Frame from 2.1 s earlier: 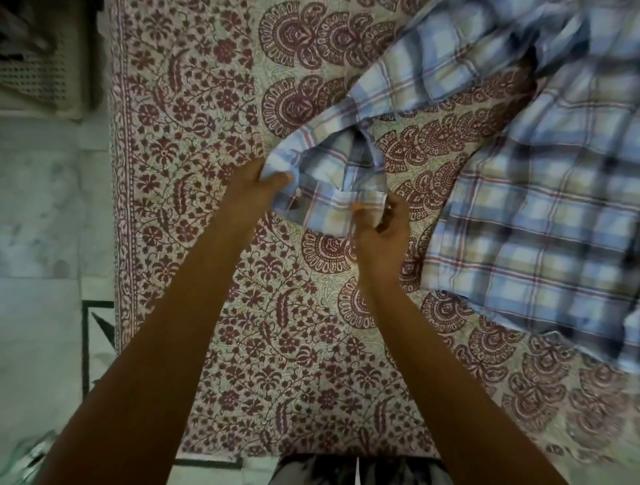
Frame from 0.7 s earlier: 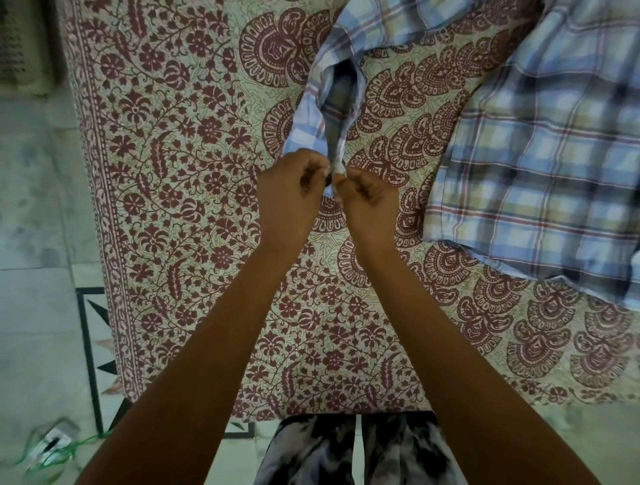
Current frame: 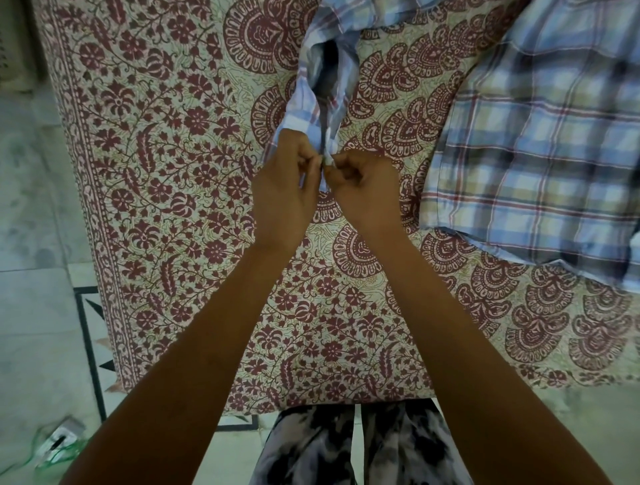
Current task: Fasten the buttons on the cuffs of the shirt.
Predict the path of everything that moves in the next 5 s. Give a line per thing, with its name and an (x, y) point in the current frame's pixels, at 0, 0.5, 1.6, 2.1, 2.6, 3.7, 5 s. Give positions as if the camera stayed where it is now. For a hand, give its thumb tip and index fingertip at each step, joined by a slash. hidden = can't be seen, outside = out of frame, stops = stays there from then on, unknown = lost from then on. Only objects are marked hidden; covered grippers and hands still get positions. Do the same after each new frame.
blue plaid shirt: (550, 125) (545, 128) (542, 131) (552, 122) (558, 120) (545, 126) (537, 116)
left hand: (316, 152)/(309, 153) (320, 154)/(309, 142) (331, 155)/(317, 155) (323, 147)/(324, 150) (326, 149)/(327, 143) (316, 161)/(319, 153) (251, 140)/(250, 134)
right hand: (330, 163)/(324, 171) (340, 165)/(332, 157) (332, 164)/(334, 158) (336, 158)/(332, 150) (346, 156)/(340, 147) (329, 168)/(325, 168) (306, 158)/(299, 155)

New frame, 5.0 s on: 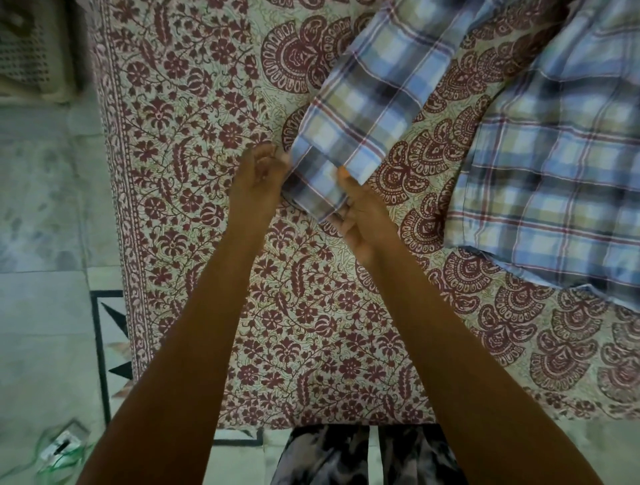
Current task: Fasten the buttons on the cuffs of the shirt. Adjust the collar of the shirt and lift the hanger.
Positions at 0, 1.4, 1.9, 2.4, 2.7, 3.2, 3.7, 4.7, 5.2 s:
blue plaid shirt: (560, 140) outside outside outside outside (615, 41) outside outside outside
left hand: (285, 156)/(283, 150) outside outside outside outside outside outside outside outside
right hand: (336, 174)/(327, 171) outside outside outside outside outside outside outside outside

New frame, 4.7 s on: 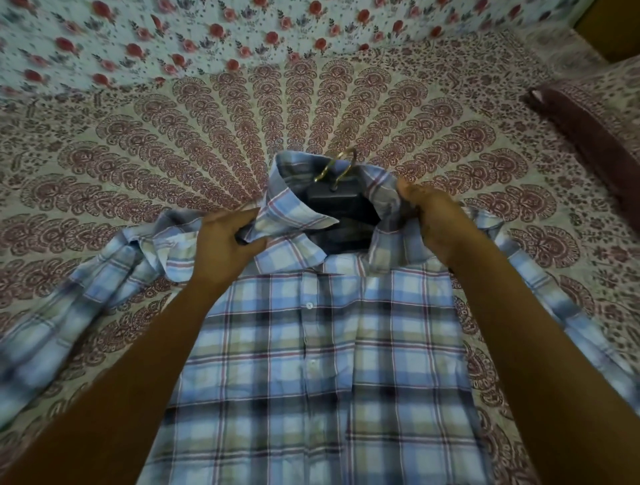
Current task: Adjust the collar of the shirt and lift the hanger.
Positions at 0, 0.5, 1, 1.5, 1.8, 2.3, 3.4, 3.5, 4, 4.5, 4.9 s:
blue plaid shirt: (315, 335) (314, 345) (313, 353) stops
black hanger with gold hook: (335, 198) (331, 218) (326, 240) (321, 245) (326, 251) (323, 253) (316, 262) (314, 262) (310, 268) (306, 260) (310, 243)
left hand: (269, 237)/(259, 229) (267, 250)/(256, 220) (262, 259)/(253, 229) (261, 260)/(252, 230) (256, 266)/(256, 238) (260, 270)/(259, 243) (282, 233)/(285, 237) (293, 247)/(297, 225) (311, 232)/(312, 239) (249, 249)/(254, 253) (260, 285)/(253, 287)
right hand: (394, 183)/(382, 197) (369, 209)/(369, 228) (365, 216)/(357, 225) (341, 205)/(343, 219) (342, 227)/(362, 246) (336, 265)/(349, 230) (337, 271)/(348, 240) (336, 270)/(348, 242) (335, 273)/(348, 237) (335, 266)/(348, 231) (335, 257)/(347, 226)

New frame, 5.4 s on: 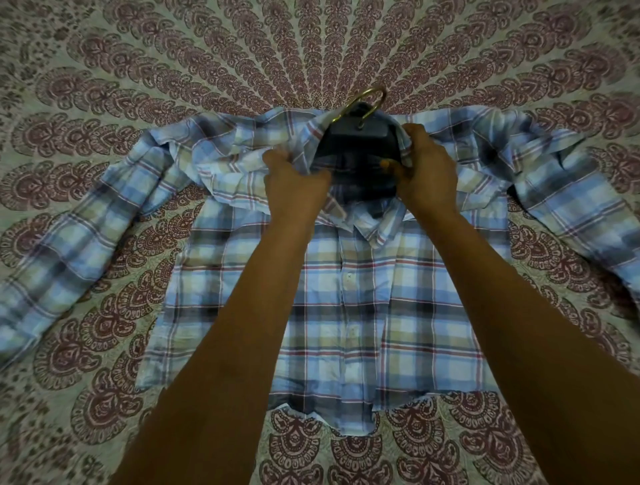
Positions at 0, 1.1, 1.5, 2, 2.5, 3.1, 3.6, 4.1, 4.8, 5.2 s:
blue plaid shirt: (345, 270) (347, 272) (352, 275) (394, 332) hidden hidden hidden hidden hidden hidden
black hanger with gold hook: (358, 138) (359, 135) (360, 120) outside hidden hidden hidden hidden hidden hidden
left hand: (325, 168)/(297, 155) (319, 170)/(309, 120) (330, 150)/(318, 124) (331, 11)/outside unknown
right hand: (383, 157)/(401, 129) (383, 156)/(399, 138) (436, 166)/(438, 151) outside unknown

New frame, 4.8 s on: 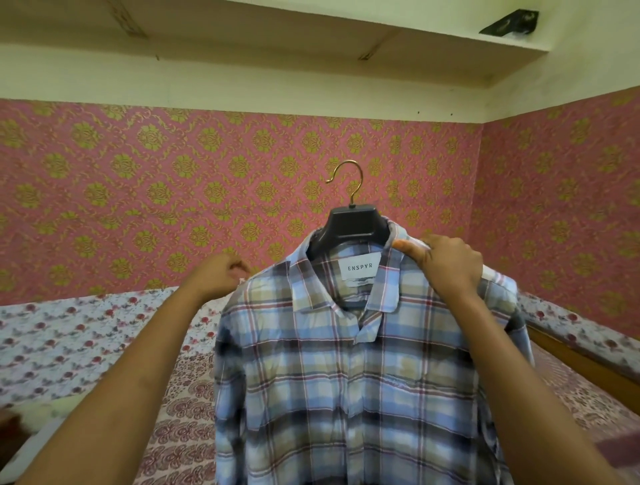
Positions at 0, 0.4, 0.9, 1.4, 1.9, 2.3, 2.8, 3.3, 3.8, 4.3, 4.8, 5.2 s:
blue plaid shirt: (360, 375) (342, 361) (322, 361) (332, 377) (333, 381) (336, 388) (364, 409) outside hidden hidden hidden hidden
black hanger with gold hook: (353, 222) (352, 218) (327, 206) (340, 222) (354, 230) (355, 237) (379, 226) (611, 275) hidden hidden hidden hidden
left hand: (244, 276)/(252, 272) (308, 252)/(283, 258) (286, 240)/(261, 248) (298, 261)/(265, 267) (309, 267)/(273, 268) (312, 276)/(289, 265) (328, 263)/(289, 271) (487, 305)/(434, 300) unknown
right hand: (398, 250)/(428, 260) (398, 243)/(424, 261) (460, 270)/(473, 298) (388, 260)/(401, 228) (373, 253)/(390, 244) (374, 264)/(405, 284) (412, 265)/(446, 274) outside unknown

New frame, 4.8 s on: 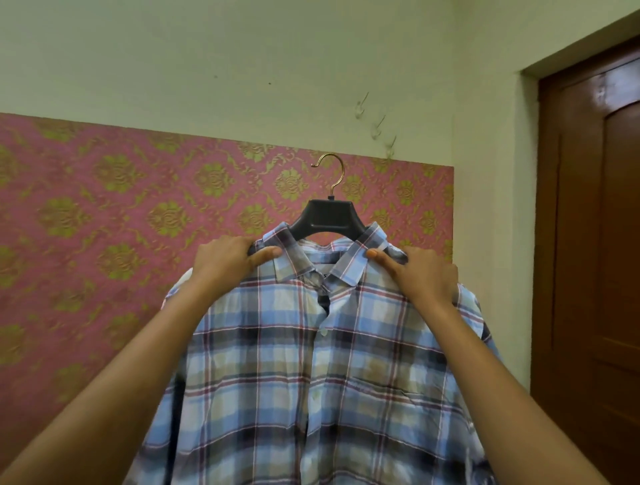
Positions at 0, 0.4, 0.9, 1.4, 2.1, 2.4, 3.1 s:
blue plaid shirt: (318, 370) (344, 266) (359, 211) (352, 194) (353, 188) (353, 189) (348, 201)
black hanger with gold hook: (330, 216) (353, 178) (368, 151) (367, 133) (370, 125) (368, 127) (365, 133)
left hand: (280, 253)/(244, 262) (320, 200)/(292, 207) (343, 164)/(320, 170) (345, 141)/(324, 146) (349, 133)/(324, 133) (347, 130)/(322, 133) (338, 142)/(323, 134)
right hand: (370, 254)/(407, 276) (377, 205)/(402, 221) (385, 172)/(402, 183) (381, 151)/(396, 164) (383, 139)/(399, 151) (383, 136)/(400, 147) (382, 148)/(395, 146)

